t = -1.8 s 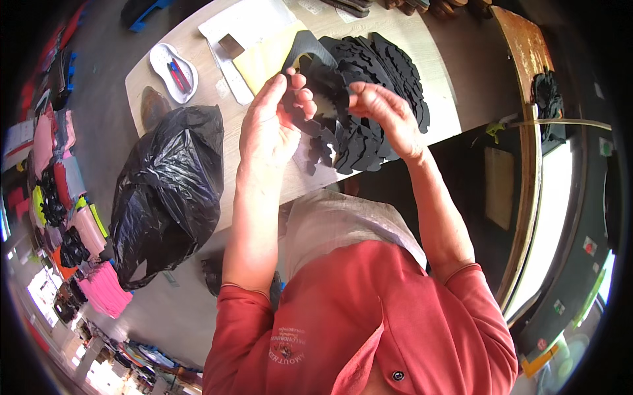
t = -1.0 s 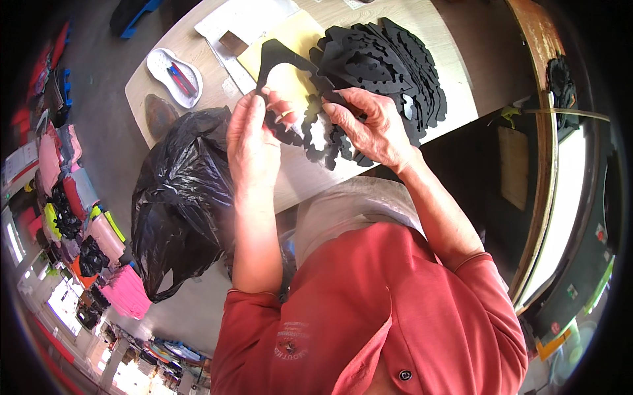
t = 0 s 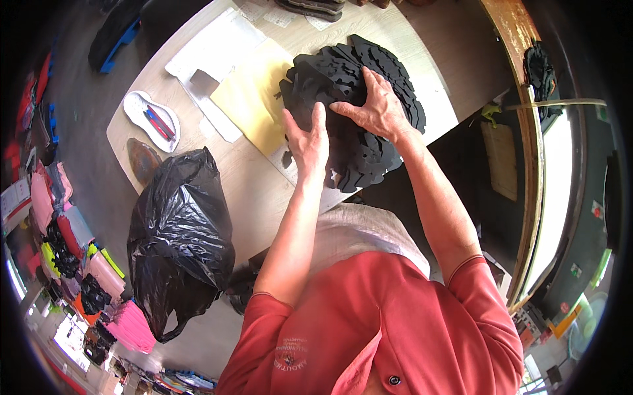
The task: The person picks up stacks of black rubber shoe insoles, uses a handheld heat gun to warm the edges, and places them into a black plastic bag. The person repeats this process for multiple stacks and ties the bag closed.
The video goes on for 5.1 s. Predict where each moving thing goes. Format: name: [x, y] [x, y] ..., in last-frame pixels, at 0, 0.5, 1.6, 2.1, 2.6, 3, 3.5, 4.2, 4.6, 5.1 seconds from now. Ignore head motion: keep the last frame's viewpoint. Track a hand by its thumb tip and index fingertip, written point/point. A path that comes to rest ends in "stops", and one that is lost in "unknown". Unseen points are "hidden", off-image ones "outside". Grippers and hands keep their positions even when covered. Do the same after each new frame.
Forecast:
green long-nozzle heat gun: [491, 113] [491, 113] [491, 113] [491, 113] [491, 113] [491, 113] [491, 113] [491, 113] [481, 128] [471, 217]
stack of black rubber cutouts: [318, 109] [310, 119] [301, 144] [290, 146] [284, 166] [283, 172] [283, 179] [335, 232] [367, 275] [354, 318]
left hand: [320, 105]/[282, 112] [320, 106]/[308, 100] [294, 124]/[286, 121] [284, 136]/[284, 135] [275, 165]/[272, 154] [272, 171]/[269, 157] [277, 192]/[277, 165] [272, 255]/[294, 208] [321, 313]/[330, 286] [332, 346]/[331, 328]
right hand: [339, 105]/[368, 68] [324, 133]/[337, 93] [313, 146]/[317, 127] [291, 174]/[284, 154] [295, 160]/[302, 127] [284, 163]/[294, 138] [298, 193]/[299, 155] [445, 137]/[444, 116] [483, 123]/[483, 114] [481, 225]/[483, 213]

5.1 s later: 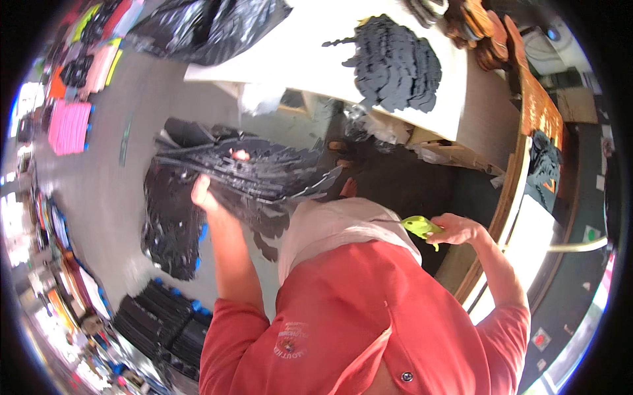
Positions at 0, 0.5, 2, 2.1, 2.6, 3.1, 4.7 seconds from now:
green long-nozzle heat gun: [420, 227] [415, 216] [359, 173] [369, 181] [387, 173] [372, 199] [363, 219]
stack of black rubber cutouts: [247, 173] [220, 198] [257, 231] [255, 227] [242, 219] [192, 205] [215, 137]
left hand: [197, 178]/[222, 152] [177, 197]/[196, 173] [241, 251]/[253, 223] [241, 249]/[254, 224] [233, 225]/[237, 200] [163, 189]/[178, 162] [172, 137]/[186, 129]
right hand: [426, 241]/[434, 237] [407, 235]/[408, 219] [367, 200]/[358, 177] [380, 207]/[373, 189] [390, 206]/[382, 179] [371, 225]/[368, 207] [374, 225]/[374, 212]

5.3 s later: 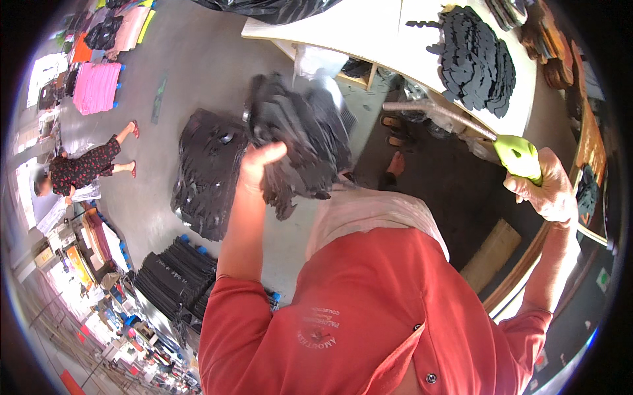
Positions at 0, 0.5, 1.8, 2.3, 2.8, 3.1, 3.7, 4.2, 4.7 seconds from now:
green long-nozzle heat gun: [517, 158] [494, 151] [507, 176] [488, 190] [478, 203] [482, 214] [476, 237] [468, 263] [539, 180]
stack of black rubber cutouts: [297, 140] [345, 199] [340, 202] [293, 178] [272, 188] [268, 213] [288, 228] [293, 220] [287, 203]
left hand: [272, 141]/[290, 123] [331, 232]/[350, 182] [327, 226]/[340, 184] [263, 161]/[278, 123] [238, 159]/[259, 117] [225, 191]/[244, 182] [254, 240]/[274, 236] [257, 227]/[278, 228] [238, 196]/[250, 194]
right hand: [505, 182]/[504, 170] [483, 174]/[479, 157] [491, 199]/[489, 176] [476, 212]/[466, 185] [475, 221]/[473, 200] [477, 225]/[472, 204] [472, 237]/[468, 217] [473, 253]/[470, 234] [415, 186]/[410, 186]

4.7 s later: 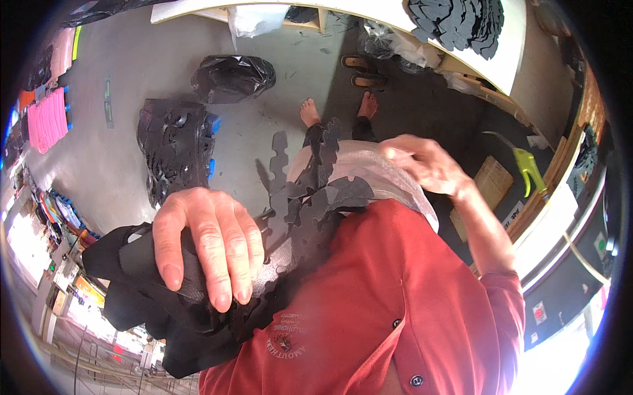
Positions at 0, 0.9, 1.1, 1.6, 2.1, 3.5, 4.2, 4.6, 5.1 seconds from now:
stack of black rubber cutouts: [218, 272] [259, 128] [279, 94] [315, 50] [380, 37] outside outside hidden hidden
left hand: [165, 279]/[171, 293] [237, 120]/[237, 80] [270, 82]/[262, 59] [310, 43]/[315, 24] [390, 19]/outside unknown
right hand: [389, 157]/[384, 152] [331, 125]/[315, 117] [318, 164]/[312, 77] [322, 135]/[324, 56] [383, 123]/[371, 49] outside unknown

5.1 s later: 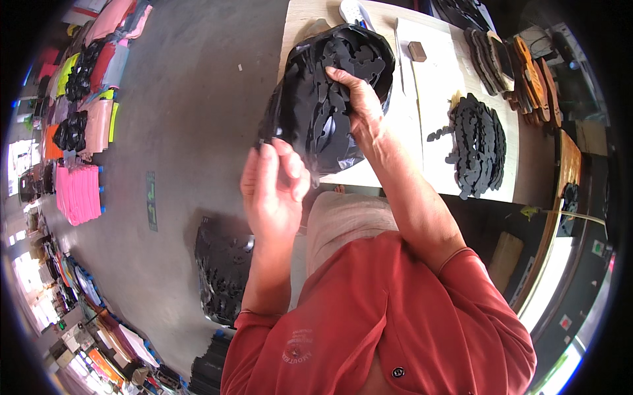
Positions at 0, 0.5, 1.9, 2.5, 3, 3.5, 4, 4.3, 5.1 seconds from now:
black plastic bag: [321, 104] [332, 102] [320, 98] [351, 67] [347, 93] [321, 92] [335, 94] stops
stack of black rubber cutouts: [331, 99] [357, 86] [329, 94] hidden hidden hidden hidden hidden hidden
left hand: [258, 150]/[279, 151] [330, 169]/[346, 178] [225, 114]/[254, 112] [176, 21]/[210, 14] [214, 63]/[229, 53] [395, 182]/[411, 175] [452, 143]/[439, 130] [457, 122]/[433, 108] [466, 129]/[455, 121]
right hand: [328, 72]/[324, 72] [345, 66]/[339, 68] [390, 63]/[411, 48] [509, 7]/outside [491, 58]/[481, 52] [424, 95]/[413, 102] [490, 148]/[490, 146] [477, 136]/[489, 128] [472, 150]/[483, 139]

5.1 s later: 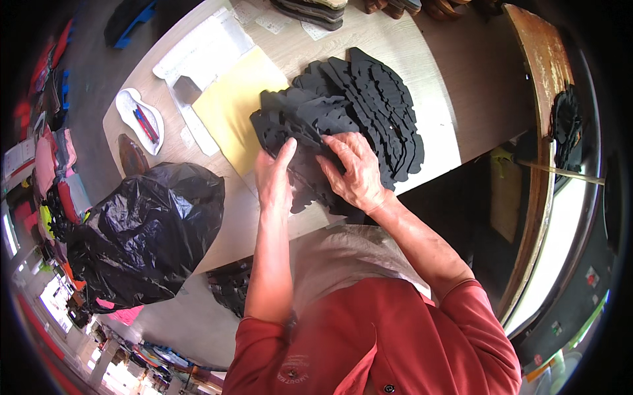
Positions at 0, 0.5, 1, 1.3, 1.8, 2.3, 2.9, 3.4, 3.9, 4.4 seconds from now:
stack of black rubber cutouts: [307, 143] [310, 147] [307, 157] [305, 167] [303, 171] [289, 192] [324, 199] [346, 215] [349, 238] [351, 251]
left hand: [294, 141]/[285, 127] [302, 154]/[286, 134] [303, 170]/[286, 145] [309, 191]/[293, 154] [310, 190]/[301, 150] [300, 238]/[293, 187] [307, 208]/[314, 165] [330, 200]/[328, 154] [319, 234]/[314, 178] [308, 237]/[348, 191]
right hand: [324, 160]/[327, 137] [333, 164]/[332, 144] [335, 172]/[332, 93] [331, 189]/[320, 137] [324, 197]/[324, 152] [302, 235]/[309, 173] [347, 233]/[353, 139] [374, 223]/[375, 153] [427, 217]/[410, 155] [378, 247]/[417, 196]

